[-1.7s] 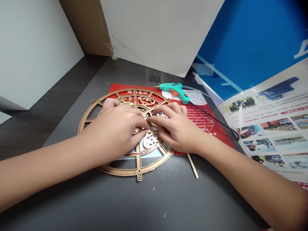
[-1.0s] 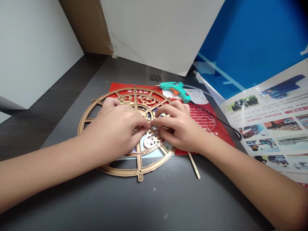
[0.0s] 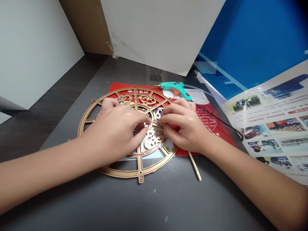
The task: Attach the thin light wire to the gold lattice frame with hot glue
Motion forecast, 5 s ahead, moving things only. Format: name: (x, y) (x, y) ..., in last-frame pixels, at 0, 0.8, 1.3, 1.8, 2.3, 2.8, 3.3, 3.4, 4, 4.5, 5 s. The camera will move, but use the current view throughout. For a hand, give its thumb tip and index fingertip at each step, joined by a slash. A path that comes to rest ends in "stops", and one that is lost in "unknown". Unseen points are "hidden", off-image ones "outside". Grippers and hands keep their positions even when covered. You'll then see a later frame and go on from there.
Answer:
teal hot glue gun: (177, 88) (177, 88) (177, 88) (175, 86) (186, 76) (186, 85) (179, 92) (179, 92) (179, 94) (177, 96) (177, 98)
thin light wire: (154, 125) (150, 127) (175, 118) (180, 115) (176, 117) (173, 119) (173, 119) stops
left hand: (147, 126)/(144, 135) (146, 126)/(142, 135) (145, 116)/(143, 119) (143, 115)/(146, 109) (147, 121)/(149, 118) (149, 126)/(153, 124) (149, 126)/(154, 124) (148, 126)/(154, 125) (149, 126)/(154, 124) (147, 121)/(142, 130) (145, 122)/(142, 132)
right hand: (163, 123)/(155, 128) (160, 127)/(148, 131) (193, 99)/(190, 99) (180, 98)/(180, 97) (186, 91)/(186, 86) (178, 97)/(182, 97) (174, 103)/(182, 105) (174, 104)/(182, 105) (177, 104)/(183, 105) (178, 106)/(187, 107) (177, 109)/(183, 109)

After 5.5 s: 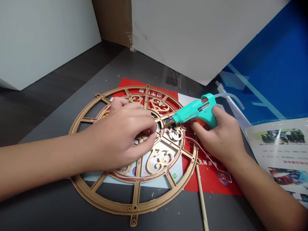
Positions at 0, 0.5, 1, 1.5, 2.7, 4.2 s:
right hand: (193, 122)/(206, 126) (192, 123)/(204, 125) (193, 125)/(212, 128) (193, 125)/(209, 128) (192, 124)/(206, 126) (194, 124)/(204, 126)

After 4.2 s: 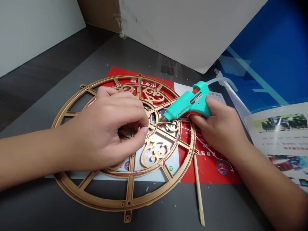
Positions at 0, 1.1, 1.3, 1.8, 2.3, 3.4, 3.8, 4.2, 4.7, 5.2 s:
teal hot glue gun: (192, 102) (198, 99) (206, 96) (217, 86) (218, 83) (209, 95) stops
thin light wire: (183, 128) (183, 129) (183, 129) (183, 128) (183, 127) (160, 125) (155, 126) (155, 127) (155, 128) (158, 128)
left hand: (145, 124)/(140, 136) (144, 124)/(140, 137) (144, 125)/(139, 137) (145, 124)/(141, 136) (145, 123)/(140, 135) (145, 125)/(141, 134) (146, 126)/(140, 137) (145, 126)/(139, 136) (146, 125)/(140, 136) (146, 125)/(157, 130)
right hand: (191, 115)/(201, 116) (191, 112)/(210, 113) (197, 111)/(215, 111) (200, 101)/(212, 103) (213, 101)/(215, 97) (175, 133)/(166, 136) (169, 132)/(156, 126) (168, 131)/(155, 127) (168, 132)/(154, 129) (167, 131)/(154, 126)

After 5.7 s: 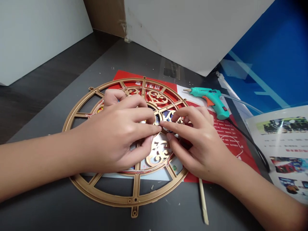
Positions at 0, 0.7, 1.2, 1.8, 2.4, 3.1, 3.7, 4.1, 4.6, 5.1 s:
thin light wire: (162, 129) (162, 129) (165, 127) (175, 123) (173, 128) (180, 123) (164, 126) (161, 127) (231, 138) (233, 137)
left hand: (155, 131)/(154, 138) (153, 131)/(152, 139) (154, 136)/(150, 139) (149, 134)/(154, 138) (150, 131)/(160, 129) (153, 126)/(158, 130) (152, 124)/(155, 131) (152, 125)/(153, 132) (152, 126)/(147, 134) (151, 127)/(148, 136)
right hand: (170, 133)/(158, 128) (172, 131)/(161, 131) (173, 129)/(165, 129) (184, 119)/(179, 125) (181, 125)/(182, 134) (185, 115)/(180, 118) (184, 136)/(163, 113) (181, 138)/(161, 113) (176, 139)/(152, 114) (173, 138)/(149, 115)

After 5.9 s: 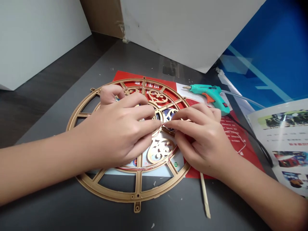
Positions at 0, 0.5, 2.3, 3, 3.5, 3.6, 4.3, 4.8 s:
wooden stick: (204, 186) (204, 186) (254, 130) (196, 114) (189, 112) (203, 110) (193, 88) (189, 135)
thin light wire: (163, 124) (162, 125) (185, 128) (178, 126) (180, 128) (182, 128) (183, 129) (180, 128)
right hand: (175, 125)/(164, 131) (168, 128)/(165, 129) (229, 135)/(217, 140) (186, 113)/(177, 105) (192, 114)/(200, 135) (198, 111)/(209, 131) (201, 90)/(198, 90) (188, 123)/(192, 141)

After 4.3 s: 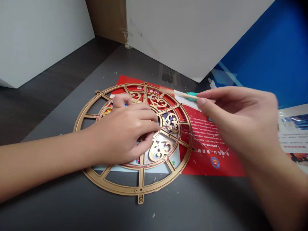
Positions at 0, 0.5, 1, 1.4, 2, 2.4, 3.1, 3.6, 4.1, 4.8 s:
wooden stick: (190, 97) (188, 136) (196, 120) (191, 122) (187, 124) (193, 124) (191, 125) (188, 123) (187, 121) (190, 125)
thin light wire: (181, 132) (178, 130) (166, 127) (168, 129) (167, 130) (169, 129) (168, 129) (168, 128) (169, 127) (173, 117)
right hand: (197, 99)/(194, 100) (187, 127)/(190, 141) (186, 115)/(192, 122) (184, 119)/(182, 125) (177, 123)/(177, 129) (184, 123)/(183, 127) (182, 123)/(181, 130) (180, 122)/(179, 129) (176, 121)/(176, 126) (180, 123)/(178, 129)

